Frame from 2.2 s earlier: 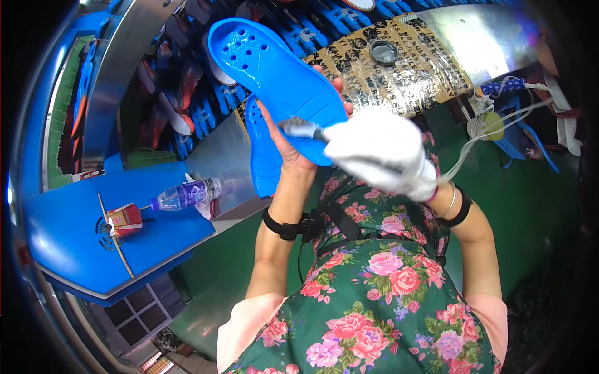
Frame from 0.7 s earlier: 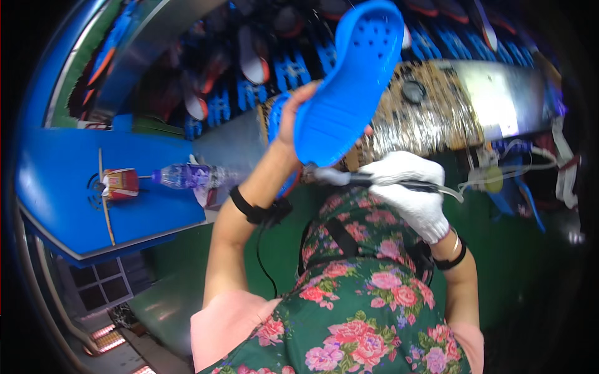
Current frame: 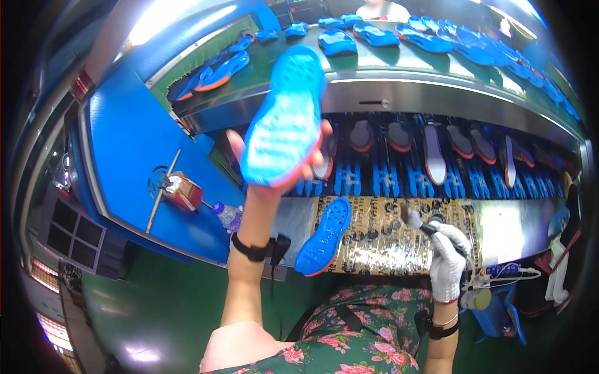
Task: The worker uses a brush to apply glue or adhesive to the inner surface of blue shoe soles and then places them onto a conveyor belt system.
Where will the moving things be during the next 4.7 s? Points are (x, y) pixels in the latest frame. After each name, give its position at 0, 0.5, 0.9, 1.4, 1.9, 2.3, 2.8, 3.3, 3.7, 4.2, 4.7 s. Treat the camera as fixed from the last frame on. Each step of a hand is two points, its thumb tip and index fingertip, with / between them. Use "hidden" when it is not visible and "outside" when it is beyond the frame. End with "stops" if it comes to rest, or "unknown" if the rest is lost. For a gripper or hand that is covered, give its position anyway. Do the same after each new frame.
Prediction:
glue brush with feed tube: (429, 230) (397, 242) (407, 242) (441, 244) (413, 237) (406, 224) (379, 255) (387, 251) (379, 267) (386, 272) (383, 277)
blue shoe sole: (285, 120) (249, 63) (249, 63) (249, 63) (249, 63) (249, 63) (249, 63) hidden hidden hidden hidden
blue shoe sole: (337, 42) (337, 42) (328, 42) (337, 178) (392, 257) (387, 253) (376, 243) (369, 233) (369, 220) (380, 220) (394, 225)
left hand: (226, 135)/(312, 108) (259, 52)/(260, 54) (330, 50)/(318, 45) (330, 178)/(341, 163) (364, 229)/(404, 233) (361, 233)/(394, 231) (347, 228)/(383, 230) (337, 215)/(382, 224) (333, 203)/(381, 220) (354, 184)/(396, 209) (384, 182)/(408, 211)
right hand: (436, 238)/(438, 228) (403, 246)/(405, 237) (414, 247)/(417, 239) (447, 251)/(450, 242) (417, 246)/(421, 235) (402, 247)/(404, 234) (385, 266)/(387, 257) (386, 270)/(389, 261) (376, 285)/(380, 276) (383, 285)/(387, 279) (389, 286)/(389, 279)

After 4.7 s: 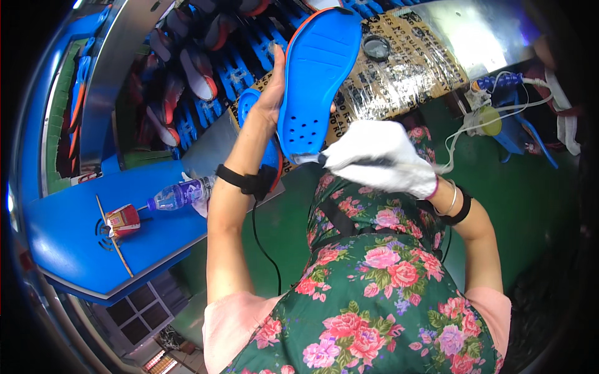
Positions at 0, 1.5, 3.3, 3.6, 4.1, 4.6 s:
glue brush with feed tube: (328, 160) (299, 110) (320, 161) (322, 172) (330, 176) (324, 174)
blue shoe sole: (314, 82) (310, 113) (275, 82) (284, 79) (324, 81) (315, 66)
left hand: (265, 46)/(328, 55) (293, 128)/(331, 102) (236, 100)/(304, 65) (236, 91)/(309, 62) (265, 83)/(331, 70) (263, 71)/(324, 54)
right hand: (344, 165)/(338, 158) (325, 128)/(310, 114) (334, 171)/(333, 161) (339, 177)/(341, 171) (349, 190)/(342, 180) (342, 180)/(341, 172)

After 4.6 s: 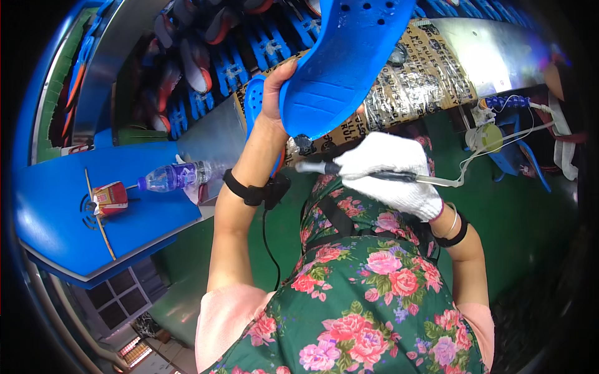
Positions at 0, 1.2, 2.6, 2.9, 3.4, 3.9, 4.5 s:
glue brush with feed tube: (335, 169) (341, 99) (379, 91) (392, 78) (385, 63) (351, 41) (330, 94)
blue shoe sole: (342, 58) (77, 45) (76, 48) (76, 48) (76, 48) (76, 48) hidden
blue shoe sole: hidden hidden outside outside (280, 65) (343, 106) (326, 105)
left hand: (283, 55)/(344, 50) (64, 93)/(88, 44) outside (106, 36)/(90, 40) (259, 91)/(308, 57) (288, 102)/(344, 81) (276, 102)/(325, 80)
right hand: (352, 177)/(353, 169) (349, 105)/(348, 95) (387, 95)/(387, 86) (402, 82)/(400, 74) (401, 82)/(401, 62) (366, 76)/(361, 55) (350, 109)/(348, 91)

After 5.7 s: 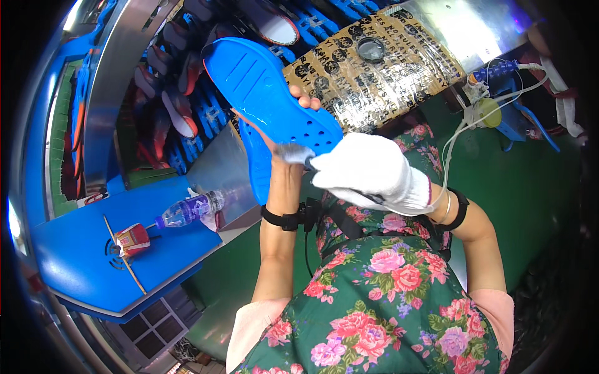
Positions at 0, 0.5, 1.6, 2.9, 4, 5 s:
glue brush with feed tube: (314, 162) (326, 155) (350, 101) (292, 118) (317, 153) (314, 198)
blue shoe sole: (270, 101) (290, 92) (322, 118) (304, 109) (264, 90) (289, 87)
left hand: (231, 116)/(285, 85) (234, 75)/(312, 65) (287, 130)/(328, 112) (280, 127)/(320, 95) (228, 112)/(289, 68) (229, 95)/(305, 65)
right hand: (334, 184)/(323, 176) (344, 178)/(335, 173) (363, 103)/(357, 93) (321, 132)/(310, 118) (330, 161)/(326, 153) (337, 205)/(324, 203)

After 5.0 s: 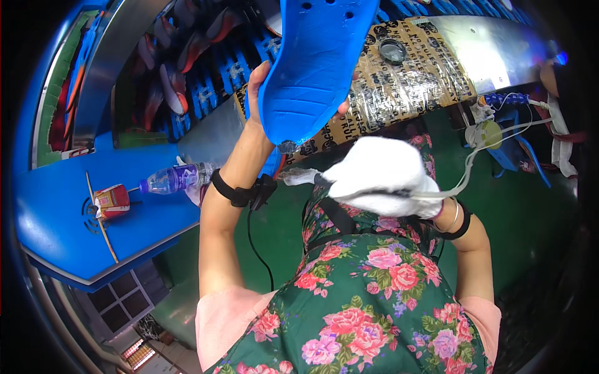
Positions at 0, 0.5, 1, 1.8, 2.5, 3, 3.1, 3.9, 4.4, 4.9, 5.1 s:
glue brush with feed tube: (323, 180) (320, 157) (333, 62) (338, 86) (377, 84) (388, 67) (376, 66) (317, 100) (332, 92) (323, 144) (327, 126)
blue shoe sole: (316, 64) (317, 51) (303, 73) (72, 53) (72, 53) (72, 53) (72, 53) hidden hidden hidden hidden
blue shoe sole: hidden hidden hidden hidden hidden (245, 67) (273, 73) (333, 108) (322, 112) (306, 100) (295, 93)
left hand: (253, 57)/(337, 46) (257, 50)/(334, 42) (261, 77)/(318, 66) (72, 49)/(96, 26) unknown
right hand: (344, 191)/(335, 186) (337, 171)/(336, 164) (355, 76)/(350, 61) (351, 86)/(348, 75) (389, 88)/(387, 78) (408, 79)/(404, 59) (393, 80)/(389, 60) (337, 122)/(328, 106) (344, 121)/(342, 110) (340, 159)/(333, 149) (341, 156)/(336, 143)

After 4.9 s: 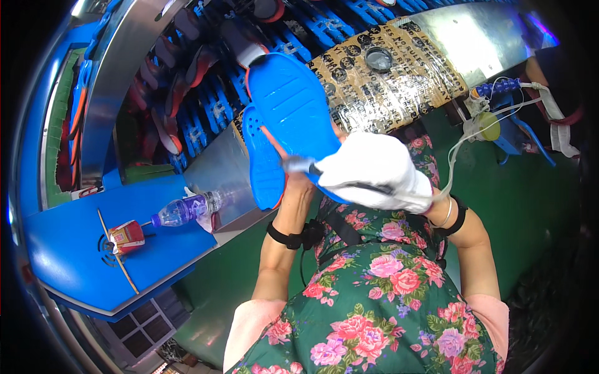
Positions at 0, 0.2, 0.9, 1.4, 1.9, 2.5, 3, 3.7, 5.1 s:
glue brush with feed tube: (318, 169) (320, 151) (328, 173) (345, 160) (364, 117) (363, 116) (328, 115) (322, 129) (330, 196)
blue shoe sole: (299, 123) (288, 120) (285, 104) (312, 95) (293, 106) (333, 127) (328, 126) (303, 101) (292, 90)
left hand: (257, 130)/(304, 107) (249, 129)/(314, 104) (235, 104)/(298, 79) (262, 76)/(331, 80) (265, 113)/(287, 93) (291, 136)/(350, 114) (310, 140)/(338, 115) (278, 114)/(323, 80) (247, 99)/(325, 76)
right hand: (336, 181)/(328, 173) (337, 178)/(330, 168) (342, 196)/(336, 191) (355, 173)/(352, 165) (377, 122)/(373, 111) (377, 127)/(377, 112) (348, 140)/(337, 127) (341, 153)/(336, 140) (347, 203)/(345, 196)

